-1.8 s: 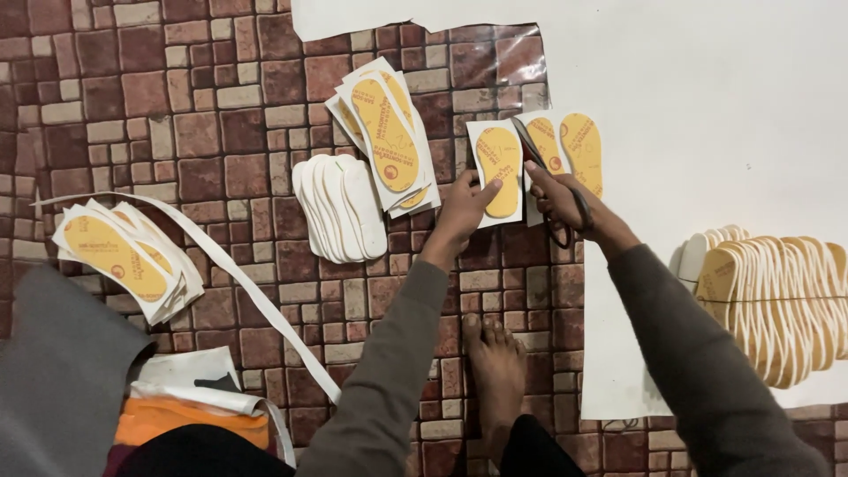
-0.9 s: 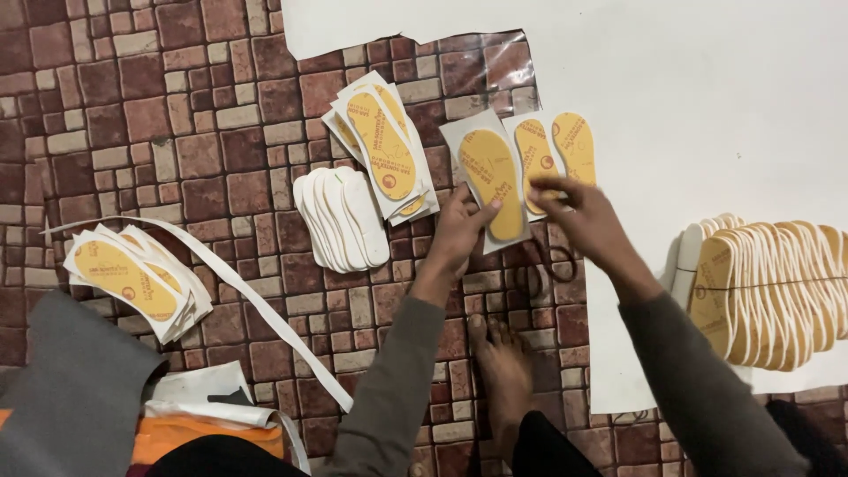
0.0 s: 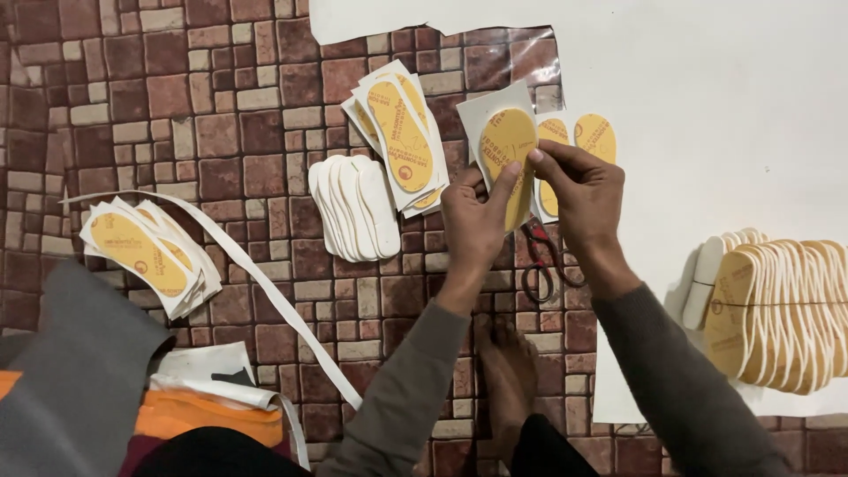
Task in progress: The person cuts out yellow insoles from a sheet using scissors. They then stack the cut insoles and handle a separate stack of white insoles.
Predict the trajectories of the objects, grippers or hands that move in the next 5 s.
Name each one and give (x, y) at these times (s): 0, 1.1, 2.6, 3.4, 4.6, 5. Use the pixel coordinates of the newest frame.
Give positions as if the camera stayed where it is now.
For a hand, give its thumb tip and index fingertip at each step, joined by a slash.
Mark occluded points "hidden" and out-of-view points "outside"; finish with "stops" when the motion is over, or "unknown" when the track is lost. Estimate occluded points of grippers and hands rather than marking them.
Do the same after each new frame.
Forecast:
red-handled scissors: (541, 248) (541, 248) (572, 280) (565, 230) (569, 216) (567, 217)
yellow insole on white backing: (505, 156) (420, 156) stops
yellow insole on white backing: (551, 162) (554, 160) (515, 154) (512, 157) (514, 165) (510, 168)
yellow insole on white backing: (596, 146) (596, 146) (555, 139) (554, 141) (560, 157) (556, 161)
left hand: (524, 156)/(514, 188) (524, 182)/(508, 164) (534, 165)/(515, 168) (522, 166)/(512, 167) (528, 176)/(517, 176) (525, 179)/(514, 179)
right hand: (521, 150)/(531, 139) (545, 203)/(568, 169) (540, 284)/(538, 289) (542, 226)/(528, 247) (540, 215)/(537, 253) (541, 217)/(544, 248)

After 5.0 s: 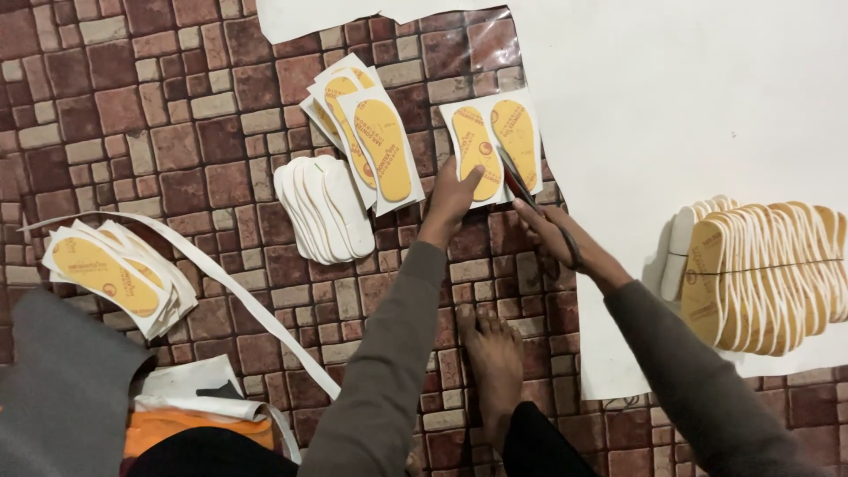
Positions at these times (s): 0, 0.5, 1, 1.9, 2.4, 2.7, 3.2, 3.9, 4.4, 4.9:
red-handled scissors: (527, 199) (525, 197) (516, 184) (511, 162) (556, 143) (564, 168) (570, 164) (585, 167) stops
yellow insole on white backing: (474, 152) (474, 153) (478, 156) (480, 165) (496, 143) (518, 156) (499, 150) (360, 135) (359, 137) (387, 145)
yellow insole on white backing: (518, 142) (515, 144) (516, 146) (519, 145) (525, 148) (492, 141) (475, 142) hidden hidden hidden
stack of yellow insoles on white backing: (359, 134) (359, 134) (359, 134) (359, 134) (359, 134) (359, 134) (359, 134) (356, 126) (358, 127) (386, 131)
left hand: (490, 163)/(481, 163) (488, 164)/(481, 163) (484, 165)/(481, 165) (486, 174)/(485, 170) (509, 161)/(501, 155) (529, 185)/(500, 162) (502, 166)/(489, 168) (373, 142)/(341, 144) (364, 123)/(348, 142) (410, 151)/(378, 137)
right hand: (509, 200)/(517, 230) (502, 195)/(520, 230) (497, 185)/(509, 221) (473, 141)/(477, 178) (522, 160)/(525, 163) (538, 180)/(544, 182) (547, 193)/(567, 171) (341, 134)/(367, 125) (319, 149)/(356, 138) (368, 147)/(376, 124)

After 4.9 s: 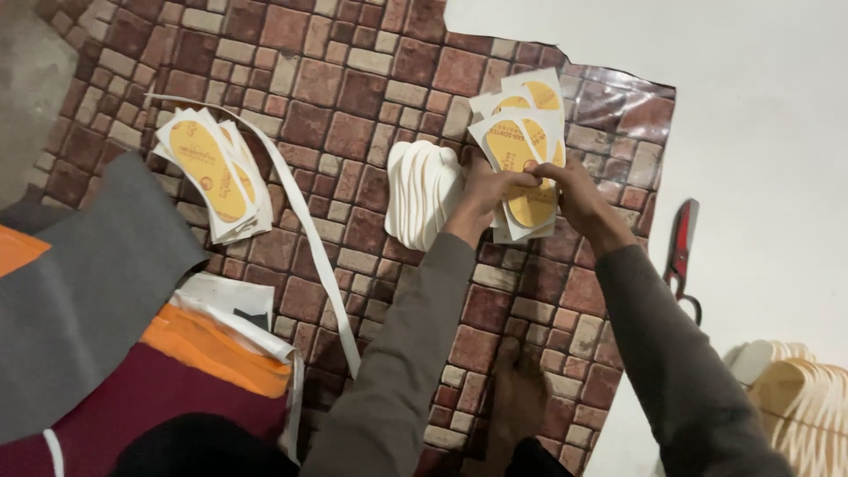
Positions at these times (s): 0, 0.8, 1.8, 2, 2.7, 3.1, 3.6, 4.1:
yellow insole on white backing: (518, 170) (594, 188) (298, 166) (299, 170) (296, 181) stops
stack of yellow insoles on white backing: (522, 156) (585, 200) (301, 152) (301, 158) (295, 171) stops
stack of white insoles: (424, 195) (424, 195) (424, 195) (424, 195) (434, 193) (508, 196) (585, 256) (595, 297)
left hand: (545, 185)/(515, 159) (572, 233)/(563, 172) (294, 149)/(290, 161) (287, 161)/(275, 169) (456, 207)/(392, 194) (524, 236)/(479, 187) (581, 299)/(568, 245) (616, 324)/(578, 281)
right hand: (518, 167)/(527, 148) (562, 233)/(571, 190) (262, 160)/(284, 165) (279, 159)/(308, 168) (449, 200)/(454, 184) (512, 236)/(533, 191) (577, 314)/(604, 270) (606, 338)/(608, 307)

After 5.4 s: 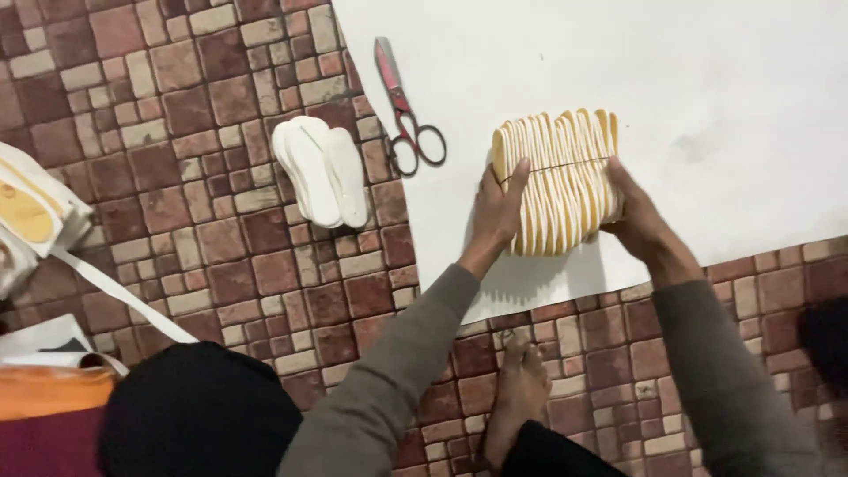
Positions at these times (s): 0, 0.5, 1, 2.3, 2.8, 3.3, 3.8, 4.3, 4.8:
stack of white insoles: (313, 170) (313, 170) (313, 170) (313, 170) (303, 161) (307, 159) (342, 158) (413, 149) (476, 154)
tied bundle of yellow insoles: (556, 182) (753, 159) hidden (741, 161) stops
thin stack of small white insoles: (348, 178) (348, 178) (348, 178) (355, 163) (347, 168) (438, 107) (544, 120) stops
thin green strip: hidden hidden hidden (321, 141) (321, 141) (328, 150) (367, 142) (520, 103) (722, 53)
left hand: (528, 161)/(510, 159) (751, 157)/(691, 153) (671, 142)/(626, 117) (326, 181)/(304, 162) (313, 178)/(288, 168) (323, 181)/(279, 175) (359, 167)/(325, 164) (436, 167)/(396, 148) (492, 175)/(468, 164)
right hand: (614, 159)/(572, 173) (825, 133)/(766, 123) unknown

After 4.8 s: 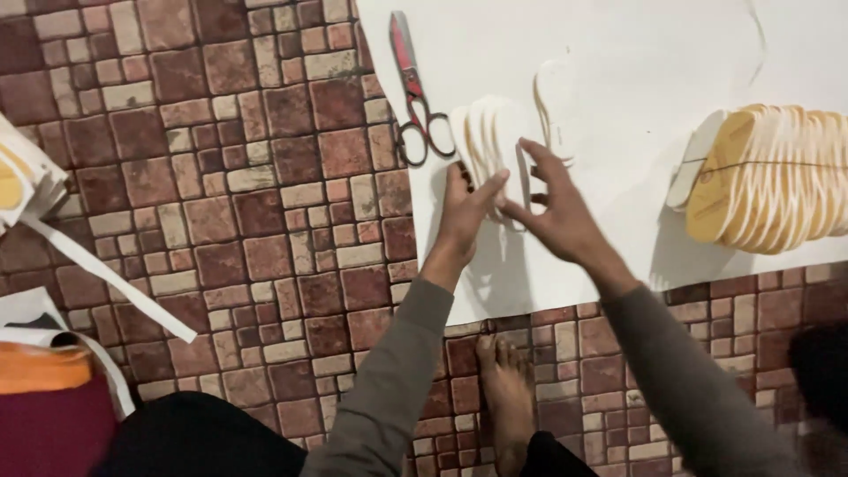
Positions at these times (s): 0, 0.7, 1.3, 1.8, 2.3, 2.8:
stack of white insoles: (488, 152) (594, 202) (620, 226) stops
trimmed yellow insole: hidden (540, 207) (496, 269) (471, 301) (468, 307) (470, 309)
left hand: (504, 178)/(478, 162) (547, 221)/(536, 200) (481, 290)/(458, 255) (431, 321)/(424, 304) (433, 328)/(425, 315) (433, 329)/(425, 317)
right hand: (497, 204)/(525, 139) (580, 225)/(621, 181) (526, 258)/(535, 230) (508, 320)/(506, 290) (504, 320)/(505, 298) (503, 321)/(505, 300)

